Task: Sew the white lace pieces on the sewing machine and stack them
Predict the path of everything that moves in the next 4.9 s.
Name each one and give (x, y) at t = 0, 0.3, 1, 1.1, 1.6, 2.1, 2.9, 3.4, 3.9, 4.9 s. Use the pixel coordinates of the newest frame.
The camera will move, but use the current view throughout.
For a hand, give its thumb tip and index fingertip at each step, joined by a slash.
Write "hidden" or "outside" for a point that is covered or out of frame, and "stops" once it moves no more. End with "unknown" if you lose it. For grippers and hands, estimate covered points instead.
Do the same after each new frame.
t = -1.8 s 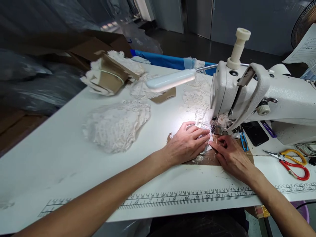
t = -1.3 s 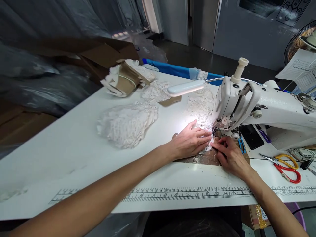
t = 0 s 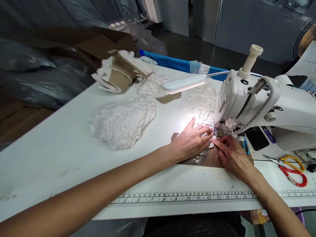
white lace piece: (203, 136) (204, 133) (203, 125) (203, 126) (203, 123) stops
left hand: (210, 139)/(211, 137) (210, 135)/(207, 138) (212, 136)/(209, 139) (214, 138)/(212, 140) (213, 133)/(209, 136) (212, 133)/(210, 137) (213, 139)/(208, 143) (214, 136)/(210, 139) (213, 138)/(210, 139) (213, 140)/(209, 141)
right hand: (220, 149)/(211, 141) (219, 147)/(211, 137) (227, 141)/(222, 136) (227, 140)/(221, 135) (227, 141)/(221, 140) (226, 141)/(221, 140) (226, 141)/(219, 138) (222, 146)/(214, 139) (222, 147)/(212, 142) (229, 140)/(219, 135)

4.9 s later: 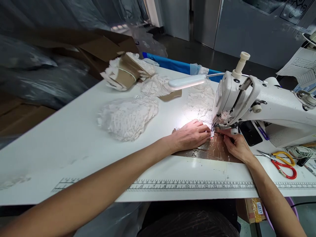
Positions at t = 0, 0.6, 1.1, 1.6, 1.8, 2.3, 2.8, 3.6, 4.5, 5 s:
right hand: (225, 136)/(216, 132) (218, 143)/(209, 136) (228, 134)/(220, 135) (228, 135)/(222, 137) (227, 136)/(221, 138) (225, 136)/(220, 141) (218, 140)/(211, 133) (227, 135)/(220, 134) (216, 142)/(208, 136) (216, 142)/(209, 134)

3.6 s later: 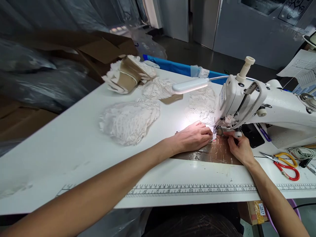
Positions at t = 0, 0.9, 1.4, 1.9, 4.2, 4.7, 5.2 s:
left hand: (212, 138)/(207, 141) (211, 138)/(206, 140) (211, 135)/(203, 139) (210, 136)/(204, 138) (174, 137)/(176, 137) (183, 137)/(179, 140) (186, 136)/(183, 140)
right hand: (230, 137)/(222, 136) (218, 145)/(210, 138) (218, 144)/(211, 136) (229, 129)/(226, 137) unknown

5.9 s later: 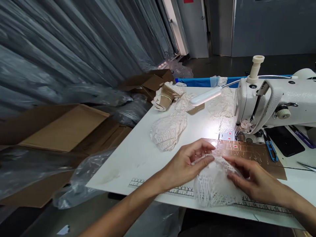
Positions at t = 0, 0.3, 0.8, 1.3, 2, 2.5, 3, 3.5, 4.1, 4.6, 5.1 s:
white lace piece: (216, 182) (218, 162) (219, 164) (216, 165) (219, 152) (220, 148) (219, 149) (223, 155) (218, 156) (221, 150) (218, 149)
left hand: (212, 155)/(214, 151) (214, 141)/(216, 141) (232, 151)/(230, 155) (227, 150)/(224, 150) (232, 137)/(228, 133) (223, 152)/(221, 158) (224, 157)/(229, 157) (231, 150)/(233, 147) (229, 149)/(224, 146) (231, 141)/(228, 131) (235, 158)/(230, 157)
right hand: (229, 174)/(221, 157) (242, 148)/(237, 145) (243, 149)/(236, 145) (228, 155)/(227, 162) (231, 156)/(235, 154) (244, 151)/(240, 152) (238, 168)/(224, 164) (245, 154)/(239, 157) (226, 159)/(235, 166) (235, 151)/(240, 148) (240, 153)/(231, 149)

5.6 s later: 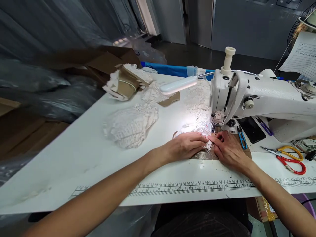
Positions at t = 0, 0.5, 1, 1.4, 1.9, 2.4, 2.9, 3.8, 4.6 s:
left hand: (206, 148)/(207, 149) (208, 150)/(206, 149) (207, 148)/(206, 151) (209, 147)/(205, 149) (209, 151)/(207, 151) (210, 150)/(208, 150) (210, 150)/(210, 150) (208, 147)/(209, 142) (208, 147)/(209, 139)
right hand: (215, 146)/(207, 138) (216, 146)/(208, 140) (219, 143)/(211, 134) (218, 146)/(210, 142) (218, 146)/(209, 141) (222, 143)/(214, 139) (222, 149)/(212, 147) (221, 152)/(210, 151) (220, 152)/(209, 151)

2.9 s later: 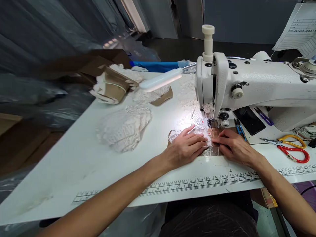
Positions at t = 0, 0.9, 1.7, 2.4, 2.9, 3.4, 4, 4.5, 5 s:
white lace piece: (192, 139) (194, 140) (194, 140) (193, 138) (193, 135) (194, 134) stops
left hand: (206, 146)/(207, 145) (205, 143)/(205, 138) (204, 143)/(205, 135) (207, 144)/(207, 135) (203, 135)/(205, 130) (202, 132)/(205, 129) (203, 133)/(206, 129) stops
right hand: (219, 144)/(209, 142) (219, 147)/(207, 147) (218, 147)/(207, 147) (217, 147)/(207, 145) (216, 144)/(205, 139) (215, 144)/(205, 138) stops

